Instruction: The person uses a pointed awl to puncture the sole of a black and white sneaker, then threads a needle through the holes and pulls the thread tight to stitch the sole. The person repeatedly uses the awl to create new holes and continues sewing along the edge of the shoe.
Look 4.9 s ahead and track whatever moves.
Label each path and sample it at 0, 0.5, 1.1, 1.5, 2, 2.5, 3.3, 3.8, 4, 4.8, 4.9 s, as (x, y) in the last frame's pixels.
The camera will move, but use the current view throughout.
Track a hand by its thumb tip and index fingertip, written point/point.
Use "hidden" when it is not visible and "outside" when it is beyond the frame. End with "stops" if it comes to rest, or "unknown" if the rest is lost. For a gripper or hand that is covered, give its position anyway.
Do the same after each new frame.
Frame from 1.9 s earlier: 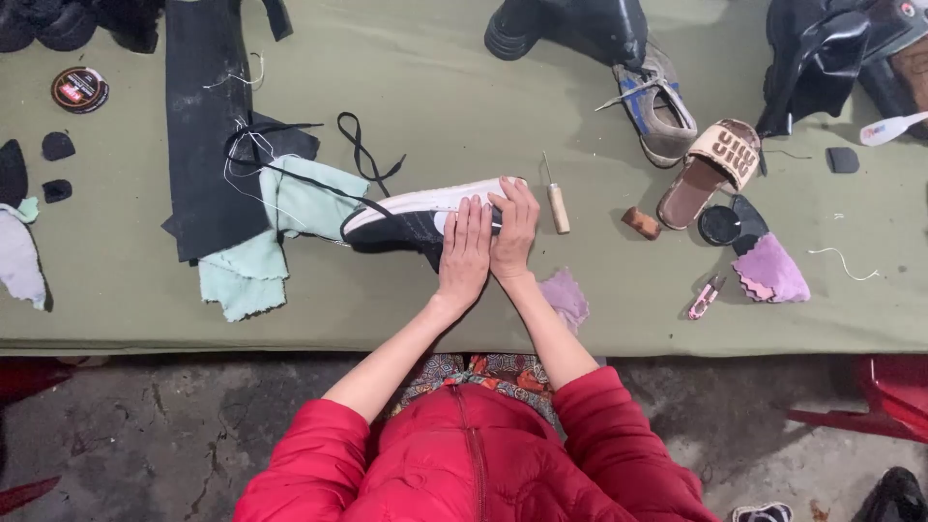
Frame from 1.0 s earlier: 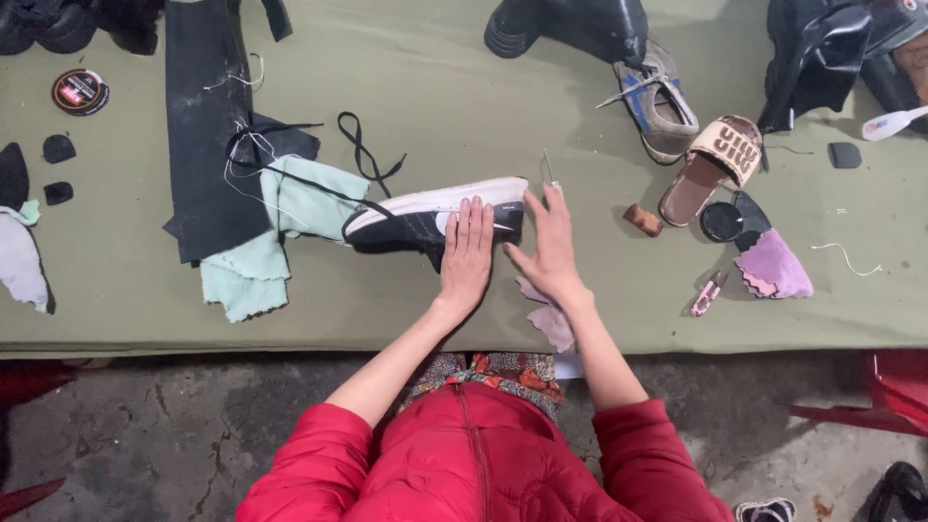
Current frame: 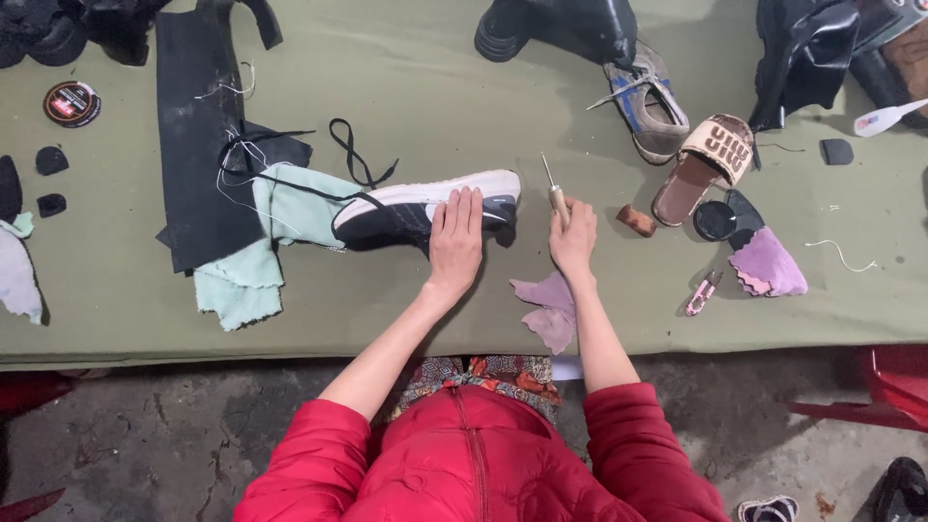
black and white sneaker: (423, 212) (420, 205) (419, 201) (419, 200) (419, 203) (419, 200) (419, 192) stops
wooden-handled awl: (558, 202) (531, 217) (503, 249) (494, 261) (493, 260) (491, 261) (498, 220) (501, 188) (501, 190) (487, 183) (486, 183)
left hand: (468, 218)/(478, 193) (465, 205)/(474, 182) (464, 200)/(471, 175) (461, 201)/(470, 176) (462, 203)/(471, 182) (469, 198)/(470, 181) (457, 165)/(450, 152) (467, 164)/(452, 153) stops
right hand: (556, 215)/(563, 205) (533, 227)/(526, 222) (501, 255)/(495, 252) (490, 262)/(485, 262) (489, 260)/(483, 259) (488, 260)/(479, 262) (500, 230)/(498, 204) (504, 207)/(509, 192) (505, 201)/(511, 192) (498, 190)/(504, 180) (498, 188)/(504, 179)

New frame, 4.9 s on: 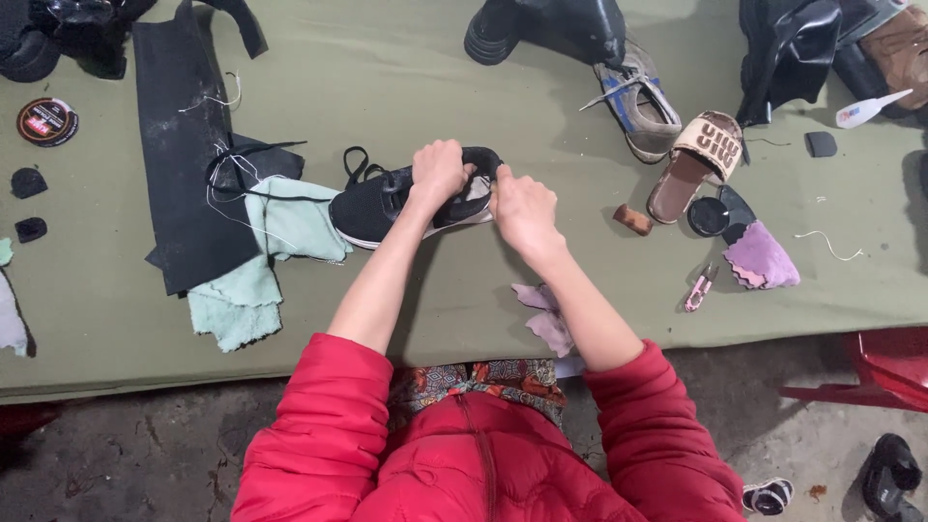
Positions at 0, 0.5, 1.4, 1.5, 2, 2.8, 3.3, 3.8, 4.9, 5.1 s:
black and white sneaker: (416, 199) (416, 199) (419, 199) (420, 198) (418, 201) (429, 228) (428, 245) (423, 224) (429, 215) (427, 214)
wooden-handled awl: (494, 193) (487, 188) hidden hidden hidden (505, 257) (503, 279) (503, 250) (494, 265) (493, 265)
left hand: (470, 167)/(453, 161) (470, 166)/(453, 161) (464, 174)/(458, 161) (464, 173)/(460, 160) (464, 174)/(461, 162) (485, 211)/(491, 203) (482, 239)/(488, 228) (476, 211)/(479, 193) (461, 213)/(467, 198) (457, 208)/(463, 195)
right hand: (499, 194)/(505, 184) (495, 185)/(503, 178) (497, 180)/(503, 157) (497, 178)/(501, 155) (488, 189)/(492, 153) (500, 263)/(517, 224) (496, 279)/(508, 257) (499, 252)/(520, 212) (483, 260)/(512, 228) (481, 262)/(510, 229)

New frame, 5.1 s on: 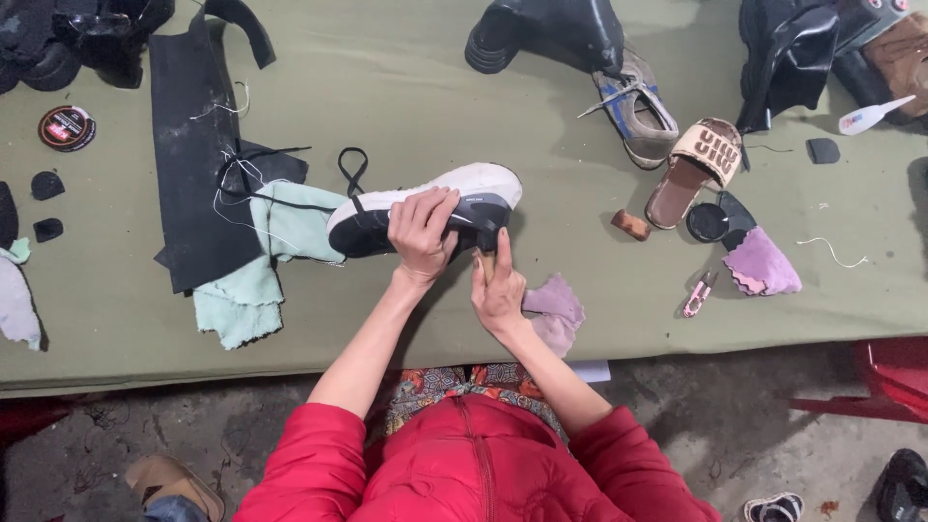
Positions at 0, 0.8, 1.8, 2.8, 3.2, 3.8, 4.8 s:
wooden-handled awl: (489, 265) (485, 242) hidden hidden hidden hidden hidden
left hand: (452, 207)/(458, 196) (455, 199)/(461, 178) (455, 179)/(452, 172) stops
right hand: (478, 262)/(506, 230) (477, 247)/(504, 201) (487, 193)/(486, 189) (488, 182)/(492, 156) (486, 184)/(492, 153) (478, 203)/(484, 163) (478, 203)/(483, 165)

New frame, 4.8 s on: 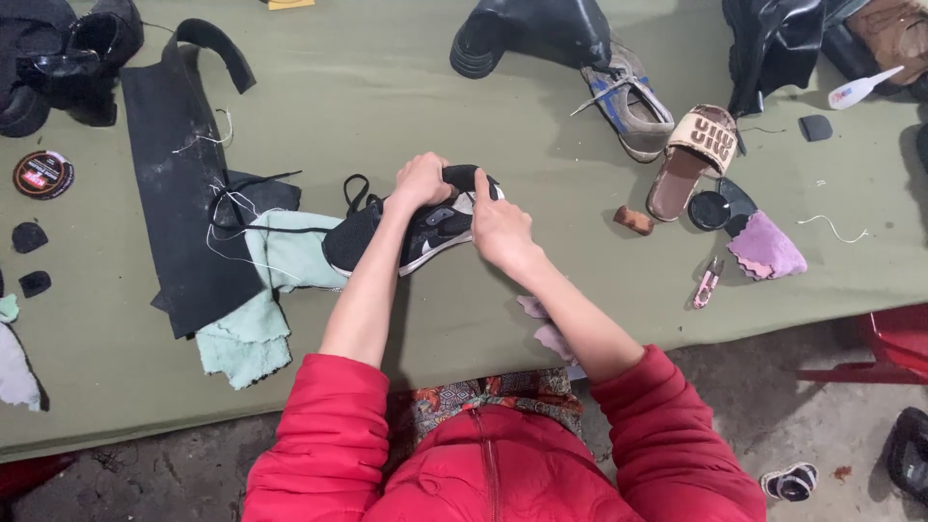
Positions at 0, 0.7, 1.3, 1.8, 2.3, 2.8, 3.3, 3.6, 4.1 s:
black and white sneaker: (413, 226) (414, 225) (408, 232) (410, 230) (410, 232) (409, 234) (412, 239) (441, 240) (448, 239)
left hand: (454, 190)/(453, 184) (455, 192)/(454, 182) (455, 192)/(461, 184) (455, 190)/(463, 178) (454, 192)/(462, 177) (453, 190)/(462, 177) (451, 192)/(452, 188) (468, 242)/(479, 224) (478, 247)/(488, 230)
right hand: (480, 217)/(482, 176) (478, 210)/(481, 170) (479, 207)/(475, 167) (482, 200)/(487, 176) (470, 210)/(477, 175) (481, 202)/(484, 176) (469, 222)/(490, 176) (489, 266)/(529, 238) (488, 264)/(521, 247)

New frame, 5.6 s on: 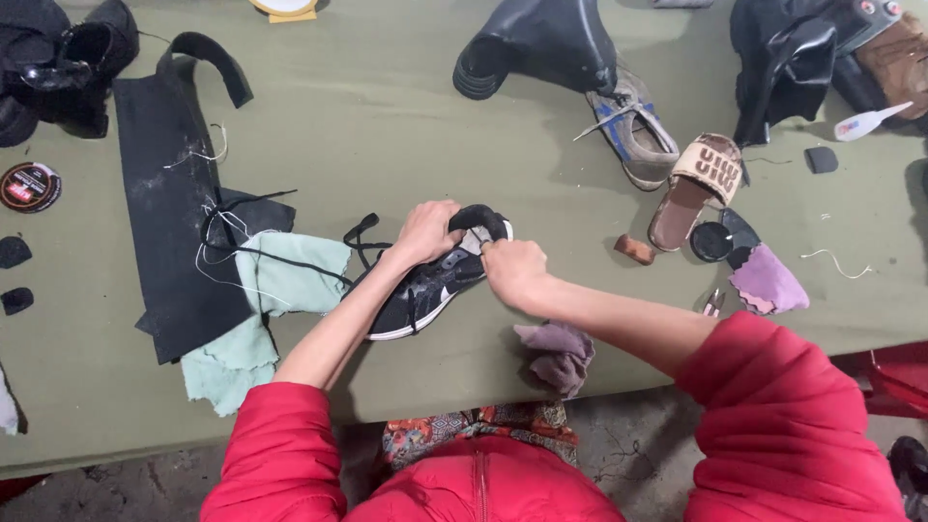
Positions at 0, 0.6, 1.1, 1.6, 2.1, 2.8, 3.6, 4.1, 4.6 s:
black and white sneaker: (432, 277) (434, 278) (433, 278) (432, 281) (454, 298) (440, 290) (434, 292) (419, 284) (409, 274)
wooden-handled awl: (487, 249) (493, 248) (491, 249) (498, 263) hidden hidden (493, 324) (496, 309) (478, 256)
left hand: (463, 232)/(456, 227) (464, 234)/(457, 228) (464, 235)/(460, 230) (465, 241)/(456, 235) (484, 308)/(488, 282) (450, 284)/(467, 259) (438, 282)/(458, 252) (443, 269)/(457, 235) (445, 235)/(452, 232)
right hand: (487, 257)/(495, 263) (491, 254)/(501, 263) (485, 243)/(504, 266) (488, 263)/(514, 274) (492, 318)/(502, 331) (480, 304)/(494, 329) (476, 317)/(496, 345) (475, 292)/(493, 312) (475, 266)/(489, 261)

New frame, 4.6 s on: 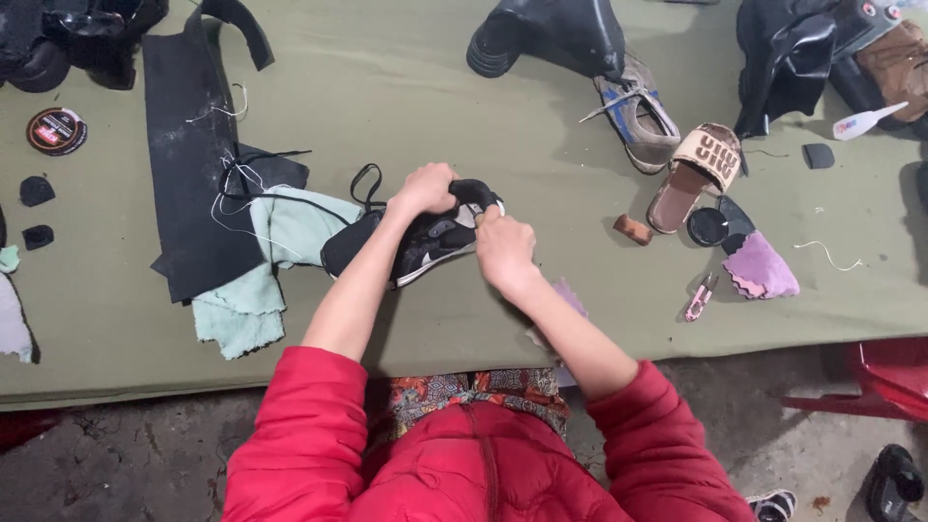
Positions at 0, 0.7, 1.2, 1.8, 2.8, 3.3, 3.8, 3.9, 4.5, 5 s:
black and white sneaker: (415, 236) (418, 235) (415, 231) (418, 235) (417, 231) (422, 242) (423, 209) (432, 222) (437, 243) (438, 243)
left hand: (451, 200)/(458, 198) (458, 198)/(464, 195) (459, 197)/(462, 192) (461, 197)/(460, 194) (459, 194)/(460, 191) (462, 202)/(467, 193) (457, 206)/(474, 189) (467, 218)/(485, 201) (480, 251)/(493, 243) (480, 256)/(491, 245)
right hand: (479, 230)/(493, 226) (501, 216)/(502, 213) (477, 211)/(499, 226) (482, 209)/(500, 187) (471, 202)/(486, 181) (465, 212)/(491, 185) (476, 246)/(500, 209) (483, 252)/(518, 213) (491, 272)/(538, 231) (489, 273)/(539, 229)

